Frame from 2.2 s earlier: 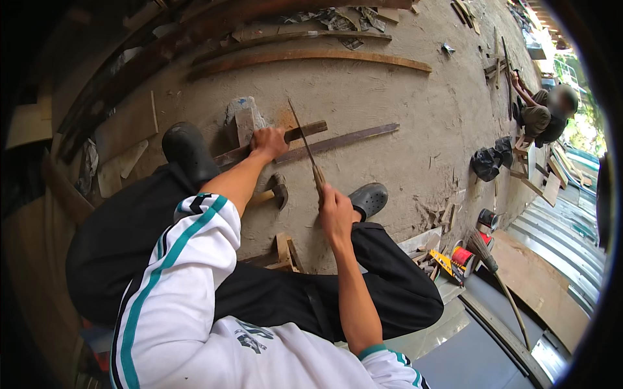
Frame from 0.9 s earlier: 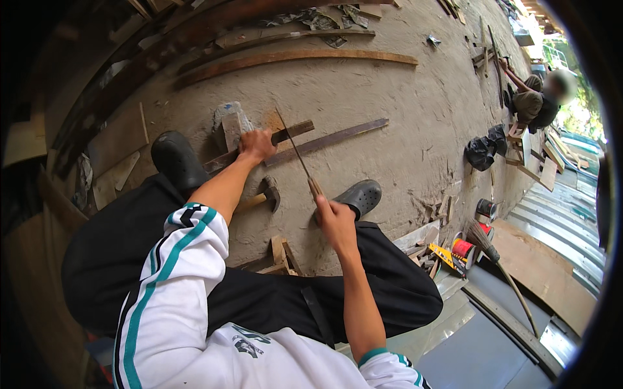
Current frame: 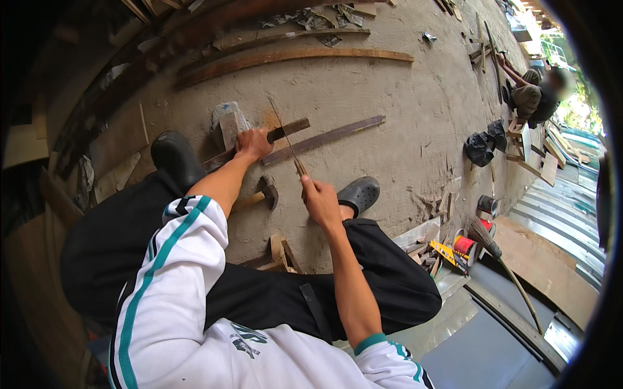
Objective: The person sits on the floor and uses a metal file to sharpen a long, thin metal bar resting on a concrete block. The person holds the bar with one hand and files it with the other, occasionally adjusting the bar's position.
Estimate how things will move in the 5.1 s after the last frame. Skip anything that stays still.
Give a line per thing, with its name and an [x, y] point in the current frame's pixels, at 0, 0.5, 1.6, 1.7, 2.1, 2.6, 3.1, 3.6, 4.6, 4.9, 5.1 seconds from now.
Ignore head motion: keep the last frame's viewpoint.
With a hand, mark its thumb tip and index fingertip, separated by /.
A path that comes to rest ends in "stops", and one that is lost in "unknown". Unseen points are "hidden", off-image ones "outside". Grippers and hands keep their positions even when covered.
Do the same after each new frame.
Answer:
hand saw with wooden handle: [292, 151] [294, 149] [298, 160] [305, 170] [300, 160] [304, 171] [305, 171] [304, 171] [302, 173] [287, 145] [302, 174]
right hand: [308, 177]/[309, 197] [306, 165]/[305, 188] [311, 183]/[313, 207] [324, 201]/[322, 222] [319, 189]/[319, 214] [323, 201]/[323, 227] [324, 206]/[324, 231] [324, 204]/[322, 227] [317, 204]/[315, 218] [299, 168]/[300, 189] [317, 204]/[317, 221]

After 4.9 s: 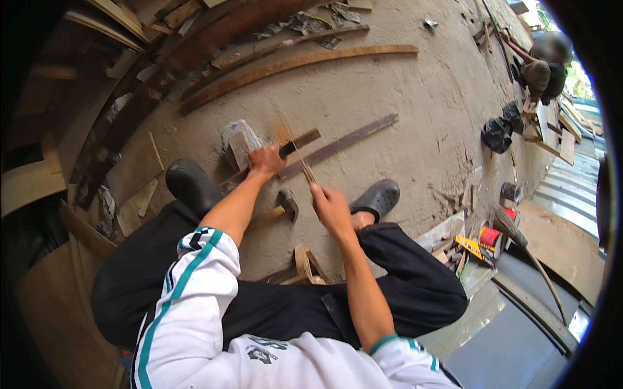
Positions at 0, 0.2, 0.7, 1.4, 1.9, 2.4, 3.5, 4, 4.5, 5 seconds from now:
hand saw with wooden handle: [301, 160] [318, 188] [317, 187] [302, 154] [316, 171] [308, 164] [303, 165] [302, 160] [306, 168] [306, 159]
right hand: [315, 183]/[318, 203] [336, 218]/[338, 234] [334, 218]/[334, 233] [317, 179]/[320, 196] [338, 200]/[341, 215] [323, 186]/[326, 205] [302, 200]/[320, 205] [319, 178]/[319, 201] [320, 190]/[324, 211] [322, 179]/[317, 196]

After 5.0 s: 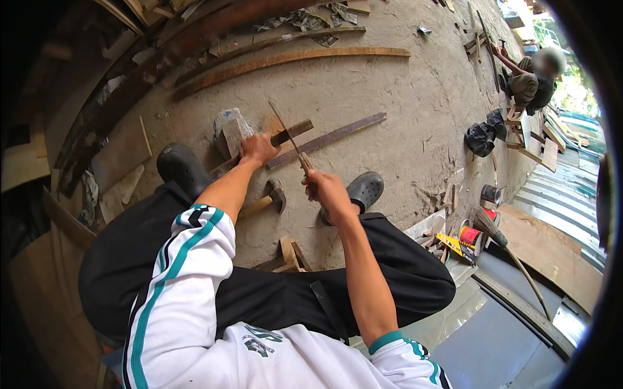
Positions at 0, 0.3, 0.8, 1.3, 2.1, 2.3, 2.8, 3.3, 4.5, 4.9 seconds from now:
hand saw with wooden handle: [297, 149] [300, 161] [302, 163] [312, 182] [301, 170] [313, 182] [309, 178] [306, 162] [312, 192] [313, 187]
right hand: [312, 168]/[306, 185] [310, 178]/[313, 202] [318, 184]/[322, 209] [331, 214]/[332, 239] [315, 197]/[318, 218] [328, 208]/[330, 229] [323, 207]/[325, 226] [323, 188]/[323, 205] [323, 214]/[325, 232] [325, 212]/[327, 233]

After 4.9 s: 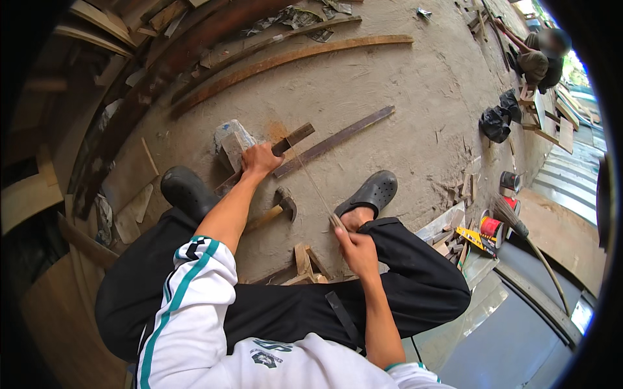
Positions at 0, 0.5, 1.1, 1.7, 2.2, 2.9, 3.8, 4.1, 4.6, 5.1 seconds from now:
hand saw with wooden handle: [320, 196] [321, 198] [306, 169] [306, 173] [316, 184] [298, 151] [325, 148] [312, 151] [305, 155] [305, 162]
short dark flat bar: [263, 159] [263, 159] [265, 158] [264, 159] [262, 157] [260, 158] [266, 144] [260, 143] [267, 153] [271, 157]
left hand: [283, 156]/[268, 152] [283, 156]/[268, 152] [285, 157]/[270, 152] [284, 156]/[271, 153] [281, 153]/[267, 150] [269, 163]/[245, 142] [244, 172]/[241, 152] [234, 169]/[231, 153] [269, 167]/[263, 148] [293, 151]/[282, 147]
right hand: [334, 223]/[338, 243] [336, 224]/[340, 245] [320, 194]/[326, 214] [322, 197]/[329, 219] [334, 212]/[341, 232] [312, 173]/[316, 192] [343, 166]/[343, 183] [329, 166]/[331, 185] [314, 175]/[316, 193] [320, 188]/[323, 204]

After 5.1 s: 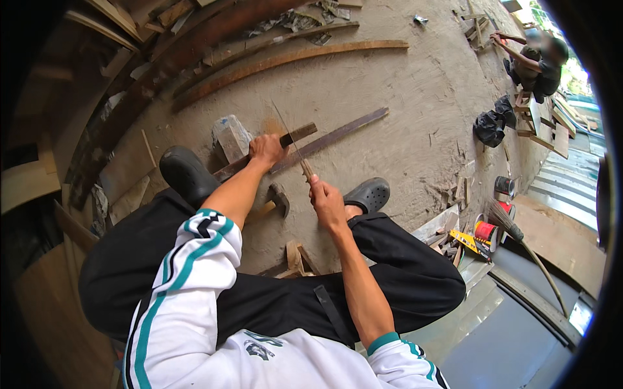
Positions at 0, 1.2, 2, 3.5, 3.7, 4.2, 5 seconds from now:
hand saw with wooden handle: [298, 154] [314, 178] [305, 167] [315, 178] [299, 148] [295, 143] [297, 151]
right hand: [312, 179]/[315, 196] [329, 195]/[330, 220] [317, 189]/[321, 211] [332, 203]/[336, 224] [316, 171]/[321, 194] [313, 173]/[318, 193] [311, 176]/[316, 196]

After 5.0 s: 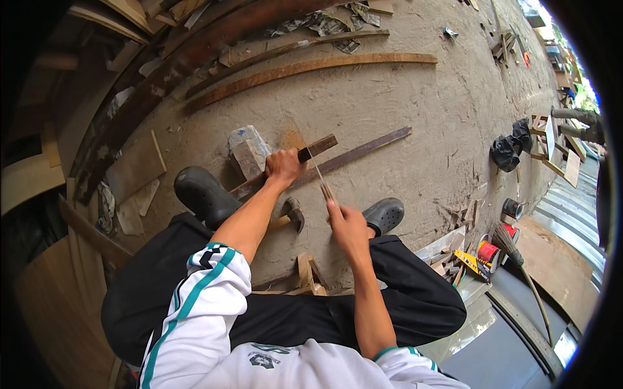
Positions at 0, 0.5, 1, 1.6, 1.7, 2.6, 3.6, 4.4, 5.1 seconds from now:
hand saw with wooden handle: [319, 174] [319, 171] [317, 163] [337, 197] [334, 195] [325, 178] [333, 191] [327, 191] [319, 191]
short dark flat bar: [282, 166] [283, 166] [282, 159] [281, 161] [283, 160] [284, 160] [280, 159] [283, 151] [277, 156]
left hand: [303, 157]/[294, 159] [303, 158]/[292, 156] [303, 155]/[291, 152] [302, 157]/[290, 154] [304, 156]/[292, 153] [302, 154]/[290, 152] [300, 154]/[287, 151] [296, 158]/[284, 144] [282, 164]/[272, 161]
right hand: [333, 204]/[334, 222] [330, 193]/[333, 214] [332, 193]/[335, 214] [350, 227]/[352, 245] [348, 222]/[350, 241] [335, 206]/[337, 224] [351, 211]/[352, 231] [327, 229]/[340, 227] [329, 220]/[338, 221]

